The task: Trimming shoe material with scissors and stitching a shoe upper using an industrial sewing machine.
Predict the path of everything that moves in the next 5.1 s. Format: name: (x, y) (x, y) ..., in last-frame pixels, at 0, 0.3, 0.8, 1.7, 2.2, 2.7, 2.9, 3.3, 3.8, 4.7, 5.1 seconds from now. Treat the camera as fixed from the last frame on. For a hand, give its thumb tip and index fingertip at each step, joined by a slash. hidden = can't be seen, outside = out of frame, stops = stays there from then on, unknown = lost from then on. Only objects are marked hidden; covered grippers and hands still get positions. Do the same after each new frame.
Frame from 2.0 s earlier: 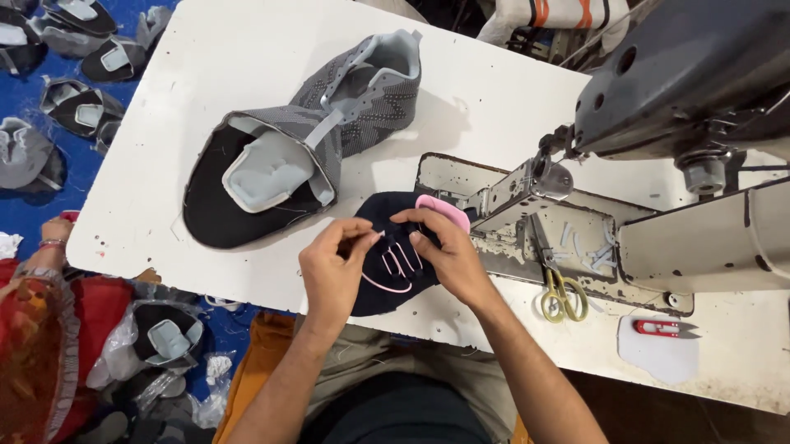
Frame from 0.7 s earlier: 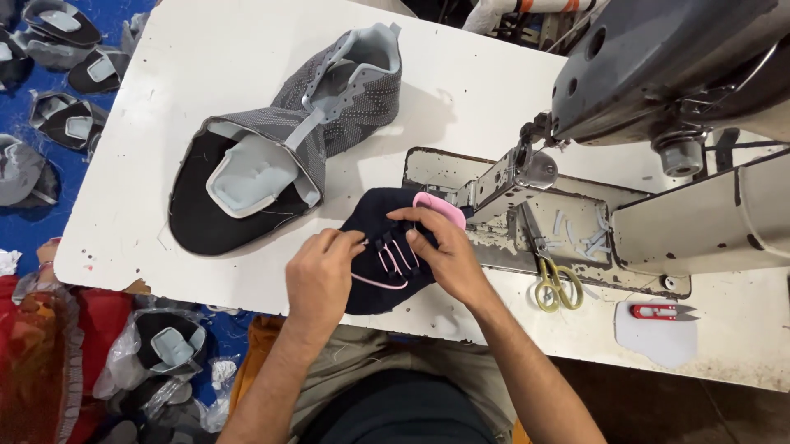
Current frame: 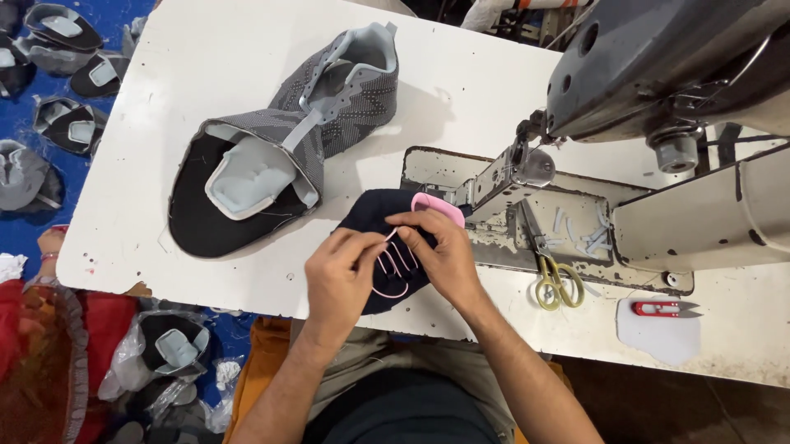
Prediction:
navy shoe upper with pink lining: (395, 249) (391, 252) (390, 253) (385, 242) (383, 241) (381, 240) (380, 238) (380, 237) (424, 282) (436, 302) (433, 311)
pink shoelace: (394, 260) (389, 265) (390, 264) (393, 242) (396, 240) (395, 238) (396, 236) (399, 233) (425, 277) (437, 295) (439, 297)
left hand: (379, 242)/(375, 235) (367, 235)/(363, 227) (383, 231)/(379, 214) (405, 276)/(401, 271) (413, 274)/(411, 270) (415, 271)/(412, 268) (414, 270)/(415, 267) (435, 283)/(438, 270) (421, 260)/(422, 253) (441, 279)/(436, 266) (427, 279)/(430, 249)
right hand: (400, 230)/(395, 221) (400, 232)/(391, 219) (408, 235)/(404, 194) (431, 277)/(428, 209) (429, 275)/(429, 202) (420, 281)/(424, 207) (420, 279)/(425, 205) (429, 247)/(425, 245) (445, 253)/(434, 243) (447, 274)/(444, 265) (451, 284)/(448, 264)

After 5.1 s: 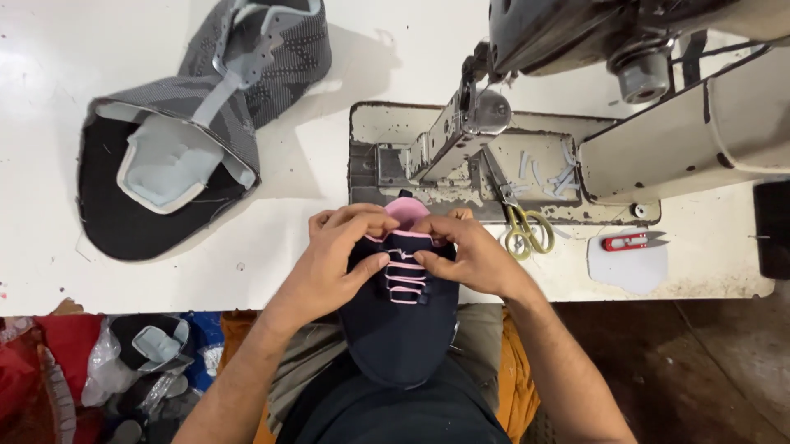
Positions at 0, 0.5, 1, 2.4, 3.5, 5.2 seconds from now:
pink shoelace: (405, 276) (401, 283) (403, 282) (412, 291) stops
left hand: (389, 260)/(389, 227) (398, 265)/(392, 238) (387, 264)/(397, 235) (389, 265)/(398, 245) (389, 262)/(385, 221) (356, 332)/(354, 220)
right hand: (417, 260)/(412, 240) (411, 267)/(408, 246) (413, 267)/(410, 248) (419, 269)/(416, 259) (414, 267)/(410, 252) (419, 269)/(416, 255)

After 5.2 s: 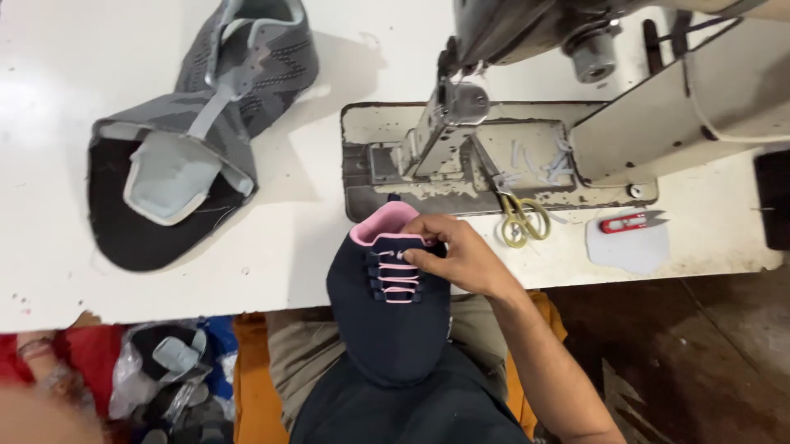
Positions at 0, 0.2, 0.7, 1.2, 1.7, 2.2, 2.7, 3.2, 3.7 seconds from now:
navy shoe upper with pink lining: (390, 294) (389, 290) (389, 290) (378, 274) stops
pink shoelace: (397, 277) (396, 274) (394, 275) (389, 259) stops
left hand: (268, 281)/(263, 178) (334, 249)/(337, 207) (371, 249)/(378, 229) (366, 263)/(311, 206) (362, 285)/(360, 240) (362, 280)/(361, 242) stops
right hand: (407, 255)/(404, 242) (405, 254)/(402, 241) (402, 256)/(400, 241) (403, 246)/(406, 232) (404, 233)/(402, 227) stops

